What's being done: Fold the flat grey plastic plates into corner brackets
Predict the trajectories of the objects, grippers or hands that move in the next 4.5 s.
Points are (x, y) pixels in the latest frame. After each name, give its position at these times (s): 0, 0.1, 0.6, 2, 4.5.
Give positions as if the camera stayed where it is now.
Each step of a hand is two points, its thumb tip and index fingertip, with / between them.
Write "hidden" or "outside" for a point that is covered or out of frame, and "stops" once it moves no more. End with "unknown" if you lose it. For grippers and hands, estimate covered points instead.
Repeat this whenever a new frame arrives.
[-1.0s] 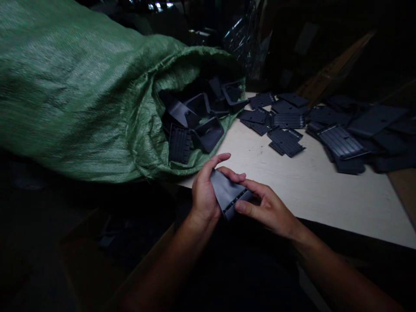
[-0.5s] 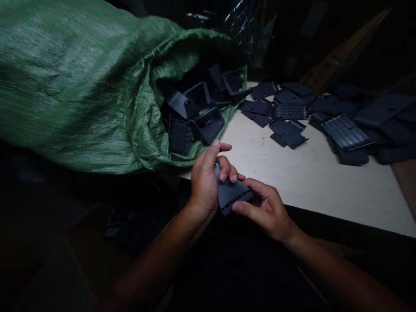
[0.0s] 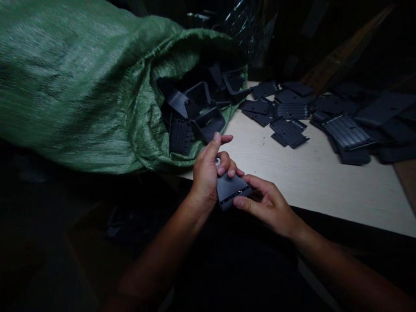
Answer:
grey plastic bracket with cover plate: (233, 191) (234, 190) (258, 183) (245, 169) (216, 184)
left hand: (219, 132)/(232, 139) (221, 131)/(232, 139) (247, 156)/(246, 154) (241, 132)/(234, 151) (223, 203)/(219, 203)
right hand: (233, 202)/(232, 191) (232, 199)/(232, 189) (248, 162)/(246, 171) (242, 183)/(244, 171) (294, 144)/(278, 139)

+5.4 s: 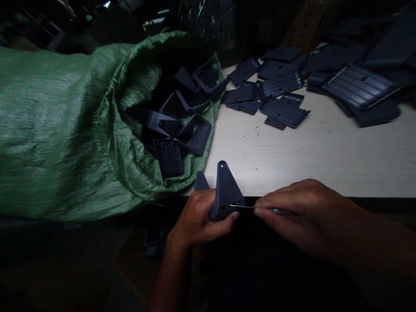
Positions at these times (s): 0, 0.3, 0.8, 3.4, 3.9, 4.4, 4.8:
grey plastic bracket with cover plate: (226, 192) (225, 189) (222, 183) (207, 211) (230, 179) (246, 211) (251, 221)
small thin screwdriver: (254, 207) (244, 203) (240, 197) hidden hidden hidden hidden
left hand: (234, 214)/(224, 214) (234, 208)/(226, 206) (231, 201)/(221, 204) (202, 214)/(222, 204) (226, 199)/(238, 198) (220, 161)/(228, 171) (227, 168)/(233, 180)
right hand: (259, 216)/(259, 226) (257, 211)/(251, 212) (249, 203)/(240, 204) unknown

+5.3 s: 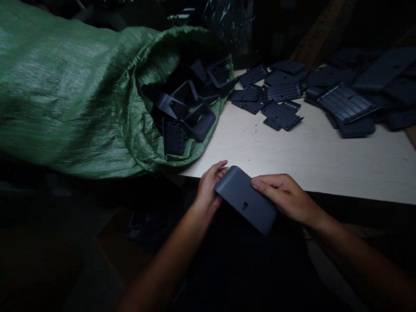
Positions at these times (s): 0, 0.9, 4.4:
grey plastic bracket with cover plate: (246, 199) (241, 168) hidden
left hand: (223, 159)/(226, 162) (216, 164)/(227, 172) (83, 163)/(88, 163)
right hand: (251, 184)/(248, 197) (243, 168)/(232, 170) (221, 149)/(223, 149)

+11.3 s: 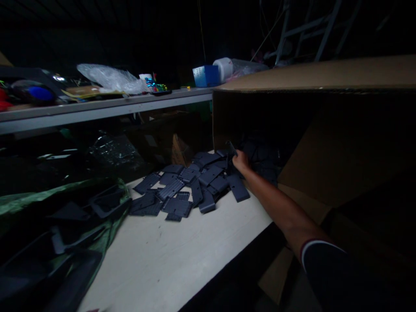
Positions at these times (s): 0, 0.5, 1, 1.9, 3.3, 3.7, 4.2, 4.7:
grey plastic plate with keyhole: hidden hidden (245, 173) (192, 240) (190, 253) (151, 272) outside outside
right hand: (231, 156)/(234, 153) (266, 179)/(263, 169) (239, 172)/(242, 170) (204, 245)/(194, 227) (198, 265)/(186, 240) (152, 292)/(153, 261) outside outside

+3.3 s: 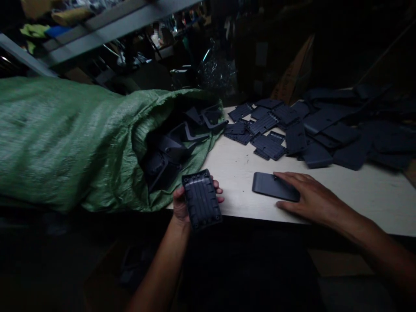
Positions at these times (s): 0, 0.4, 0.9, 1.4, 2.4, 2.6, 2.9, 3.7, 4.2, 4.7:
ribbed grey plastic bracket: (202, 200) (205, 210) (197, 200) (194, 196) (197, 201) (197, 196) (195, 197) (191, 202) (198, 195) (206, 188)
grey plastic plate with keyhole: (276, 186) (252, 180) (208, 196) (207, 196) (209, 210) (215, 214) (213, 225) (213, 187) (211, 196) (217, 201)
left hand: (185, 181)/(210, 178) (184, 183)/(219, 190) (179, 179)/(207, 177) (186, 180)/(211, 177) (194, 180)/(197, 187) (206, 185)/(208, 200) (215, 202)/(202, 214) (197, 186)/(197, 195) (186, 186)/(203, 188) (205, 182)/(214, 181)
right hand: (280, 199)/(274, 174) (256, 194)/(252, 173) (211, 216)/(207, 188) (208, 218)/(206, 191) (205, 216)/(209, 210) (210, 216)/(215, 213) (207, 214)/(212, 211) (230, 162)/(236, 167) (215, 198)/(213, 203) (214, 206)/(210, 198)

